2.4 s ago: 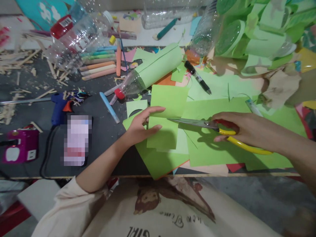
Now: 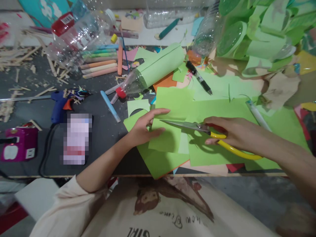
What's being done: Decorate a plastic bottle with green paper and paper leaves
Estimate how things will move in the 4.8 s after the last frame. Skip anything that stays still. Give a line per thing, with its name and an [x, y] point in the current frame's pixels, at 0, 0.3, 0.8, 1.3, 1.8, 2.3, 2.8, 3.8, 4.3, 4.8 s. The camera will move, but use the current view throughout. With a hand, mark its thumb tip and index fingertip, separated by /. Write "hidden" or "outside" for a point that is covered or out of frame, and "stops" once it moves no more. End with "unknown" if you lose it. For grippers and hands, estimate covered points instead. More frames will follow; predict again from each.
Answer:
scissors with red and yellow handles: [208, 130] [208, 130] [204, 128] [201, 129] [207, 127] [237, 122] [228, 117] stops
small green paper piece: [165, 136] [166, 136] [166, 136] [166, 137] [165, 133] [169, 106] [158, 104] [166, 124] [167, 119] [169, 115]
larger green paper piece: [174, 103] [174, 103] [175, 103] [175, 104] [169, 97] [193, 122] stops
left hand: [163, 129]/[169, 112] [164, 128]/[169, 111] [165, 129]/[169, 112] [164, 129]/[171, 113] [161, 124]/[165, 107] [166, 126]/[168, 111] [155, 112]/[145, 91] [160, 114]/[161, 110] outside unknown
right hand: [201, 141]/[200, 128] [203, 141]/[201, 128] [198, 140]/[198, 127] [195, 139]/[196, 129] [204, 139]/[203, 125] [227, 128]/[232, 120] [232, 116]/[233, 108] [171, 115]/[175, 114] [172, 113]/[176, 111] [175, 110]/[180, 110]

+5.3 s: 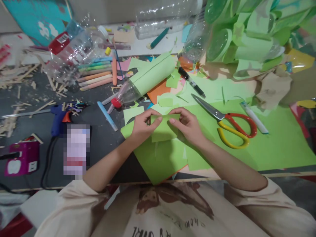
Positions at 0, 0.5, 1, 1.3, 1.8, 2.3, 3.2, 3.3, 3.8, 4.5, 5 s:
small green paper piece: [164, 128] [165, 126] [167, 127] [167, 127] [166, 126] [165, 128] [168, 126] [167, 127] [164, 134] [161, 132] [162, 133]
left hand: [162, 117]/[160, 120] [160, 111]/[155, 115] [155, 108]/[153, 112] [156, 109]/[151, 112] [164, 117]/[162, 114] [159, 116]/[164, 118] [142, 106]/[149, 115] [145, 109]/[149, 116] [163, 126]/[164, 123] [160, 124]/[161, 122] [159, 124]/[160, 121]
right hand: [167, 119]/[169, 117] [169, 116]/[168, 115] [169, 116]/[168, 115] [170, 116]/[168, 115] [168, 117]/[166, 116] [172, 114]/[166, 114] [170, 115]/[169, 115] [170, 117]/[169, 117] [163, 125]/[163, 124] [164, 125]/[164, 123] [166, 126]/[165, 124]

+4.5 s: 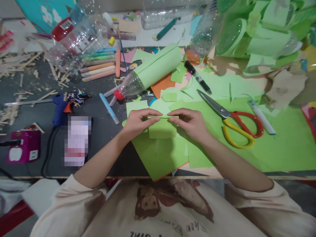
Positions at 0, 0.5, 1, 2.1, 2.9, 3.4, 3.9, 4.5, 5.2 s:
right hand: [167, 120]/[166, 117] [169, 120]/[168, 119] [168, 121]/[167, 120] [167, 119]/[167, 122] [167, 121]/[166, 123] [171, 113]/[173, 114] [171, 114]/[170, 110] [168, 119]/[166, 121] [168, 120]/[166, 119]

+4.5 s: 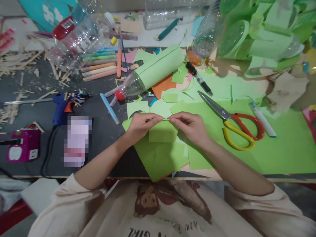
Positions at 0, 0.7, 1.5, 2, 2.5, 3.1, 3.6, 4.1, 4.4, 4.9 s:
left hand: [163, 117]/[164, 122] [164, 119]/[166, 119] [163, 120]/[166, 119] [164, 119]/[166, 118] [162, 117]/[165, 115] [162, 118]/[166, 116] [166, 120]/[167, 116] [163, 118]/[167, 118] stops
right hand: [168, 120]/[167, 122] [169, 121]/[167, 120] [169, 121]/[167, 120] [169, 120]/[169, 121] [169, 118]/[170, 118] [168, 121]/[169, 117] [168, 120]/[170, 125] [167, 119]/[170, 124] [167, 120]/[169, 122] [167, 120]/[171, 128]

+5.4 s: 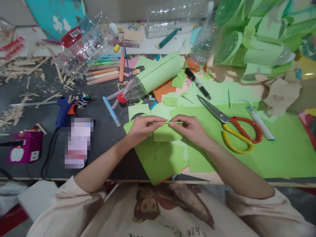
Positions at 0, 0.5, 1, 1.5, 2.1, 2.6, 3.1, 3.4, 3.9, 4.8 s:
small green paper piece: [168, 131] [167, 130] [166, 129] [167, 130] [166, 128] [166, 127] [166, 127] [165, 126] stops

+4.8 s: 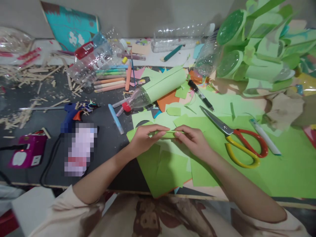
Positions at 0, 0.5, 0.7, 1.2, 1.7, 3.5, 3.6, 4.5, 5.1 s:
small green paper piece: [169, 134] [166, 134] [165, 135] [166, 133] [168, 139] [182, 124] [182, 123] [185, 119] [185, 119]
blue hot glue gun: [72, 113] [72, 113] [72, 113] [72, 113] [72, 113] [69, 109] [57, 107] [145, 114] [145, 113]
left hand: [168, 132]/[169, 133] [166, 129]/[163, 124] [169, 130]/[161, 125] [175, 137]/[161, 137] [177, 141]/[161, 142] [80, 114]/[67, 120] [69, 110]/[62, 116] [142, 125]/[138, 114] [141, 125]/[138, 115]
right hand: [172, 134]/[173, 138] [171, 136]/[174, 140] [168, 141]/[176, 147] [163, 143]/[174, 148] [167, 145]/[171, 147] [180, 127]/[184, 128] [180, 127]/[185, 127] [184, 122]/[188, 125] [183, 122]/[188, 125]

